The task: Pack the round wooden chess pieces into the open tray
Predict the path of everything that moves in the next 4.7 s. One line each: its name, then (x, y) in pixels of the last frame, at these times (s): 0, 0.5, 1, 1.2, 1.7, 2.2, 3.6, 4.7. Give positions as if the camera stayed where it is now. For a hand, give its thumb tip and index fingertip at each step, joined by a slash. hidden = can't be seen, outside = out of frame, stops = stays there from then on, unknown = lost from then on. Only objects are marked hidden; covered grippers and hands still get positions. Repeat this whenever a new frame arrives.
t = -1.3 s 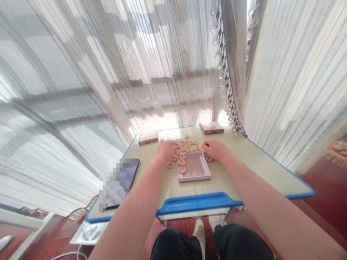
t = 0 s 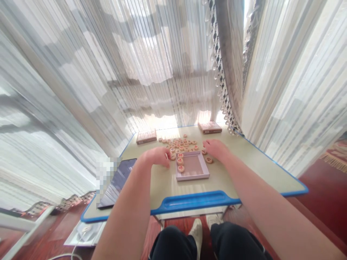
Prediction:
round wooden chess piece: (168, 163) (181, 151) (183, 152) (184, 152) (185, 155) (181, 167) stops
left hand: (167, 166)/(169, 162) (182, 156)/(184, 146) (186, 157)/(191, 150) (187, 157)/(191, 148) (180, 152)/(185, 146) (176, 146)/(179, 145) (174, 148)/(179, 148) (176, 154)/(177, 156)
right hand: (205, 141)/(204, 148) (192, 151)/(190, 149) (186, 157)/(184, 152) (187, 156)/(185, 152) (187, 159)/(185, 155) (185, 172)/(182, 169) (198, 142)/(195, 141) (198, 147)/(199, 146)

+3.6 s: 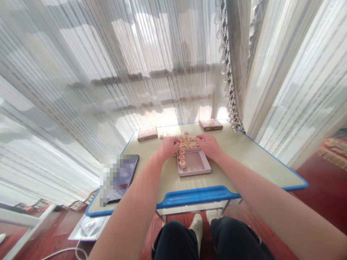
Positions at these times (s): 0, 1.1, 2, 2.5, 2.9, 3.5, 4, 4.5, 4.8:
round wooden chess piece: hidden (200, 143) (193, 149) (192, 157) (193, 164) (192, 166) (187, 166) stops
left hand: (176, 144)/(181, 144) (178, 150)/(178, 152) (177, 147)/(178, 148) stops
right hand: (200, 139)/(196, 138) (199, 144)/(200, 142) (193, 150)/(192, 149) (192, 158)/(191, 157) (196, 164)/(193, 163) (195, 165)/(195, 163) (189, 166)/(191, 163) stops

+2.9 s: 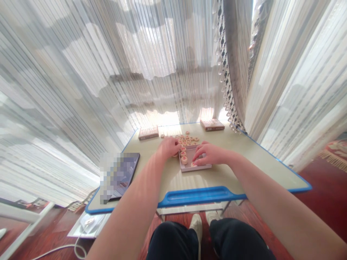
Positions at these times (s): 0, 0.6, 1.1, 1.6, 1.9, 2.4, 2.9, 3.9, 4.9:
round wooden chess piece: (194, 164) (192, 165) (187, 165) stops
round wooden chess piece: hidden hidden hidden hidden hidden hidden hidden (191, 140) (193, 151)
left hand: (179, 145)/(177, 149) (180, 145)/(178, 148) (179, 144)/(178, 148) (179, 144)/(179, 148) (180, 144)/(179, 148) (179, 142)/(179, 145) (176, 137)/(178, 138) (178, 139)/(179, 142) (173, 147)/(175, 147)
right hand: (196, 163)/(194, 163) (195, 165)/(195, 163) (189, 166)/(191, 163) (189, 166)/(191, 164) (188, 166)/(191, 163) (193, 149)/(195, 149) (189, 137)/(186, 138) (191, 139)/(191, 141) (191, 150)/(190, 150)

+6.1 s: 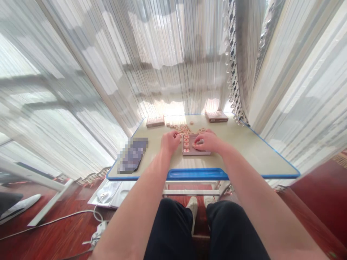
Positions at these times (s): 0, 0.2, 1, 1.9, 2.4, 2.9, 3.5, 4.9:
round wooden chess piece: (195, 144) (193, 143) (187, 148) stops
right hand: (194, 146)/(196, 146) (193, 144)/(194, 144) (188, 151)/(188, 149) (187, 150)/(187, 149) (187, 150)/(187, 150) (189, 145)/(188, 145) (191, 143)/(190, 141) (190, 142)/(189, 139)

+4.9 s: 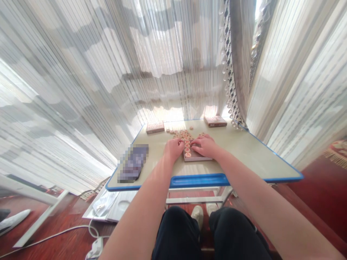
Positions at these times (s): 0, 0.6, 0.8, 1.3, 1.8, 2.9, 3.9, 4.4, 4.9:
round wooden chess piece: (191, 128) (191, 128) (191, 128) (191, 128) (191, 128) (191, 128) (191, 128) (194, 128) (196, 132)
left hand: (182, 142)/(184, 143) (181, 142)/(183, 143) (173, 140)/(175, 141) (176, 142)/(177, 143) (177, 141)/(179, 143) (171, 139)/(172, 142) (178, 131)/(180, 132) (179, 130)/(180, 131) (182, 129)/(184, 130)
right hand: (192, 147)/(191, 145) (195, 145)/(193, 143) (198, 141)/(196, 139) (201, 143)/(196, 140) (201, 140)/(198, 140) (205, 138)/(206, 133) (195, 131)/(192, 130) (193, 127)/(193, 130) (197, 132)/(196, 134)

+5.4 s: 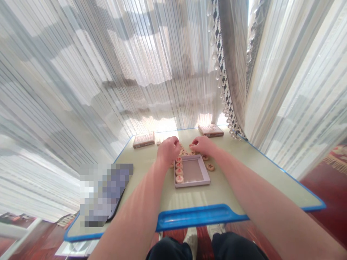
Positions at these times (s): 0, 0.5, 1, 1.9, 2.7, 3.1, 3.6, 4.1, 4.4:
round wooden chess piece: hidden hidden (190, 148) (186, 165) (186, 162) stops
left hand: (177, 143)/(179, 144) (173, 143)/(175, 144) (167, 141)/(169, 142) (171, 143)/(172, 144) (173, 145)/(174, 145) stops
right hand: (191, 147)/(193, 146) (189, 146)/(186, 144) (189, 148)/(189, 145) (187, 167)/(190, 164) (188, 163)/(188, 163) (190, 162)/(190, 161) (191, 162)/(190, 161) (186, 158)/(182, 157) (193, 146)/(192, 147)

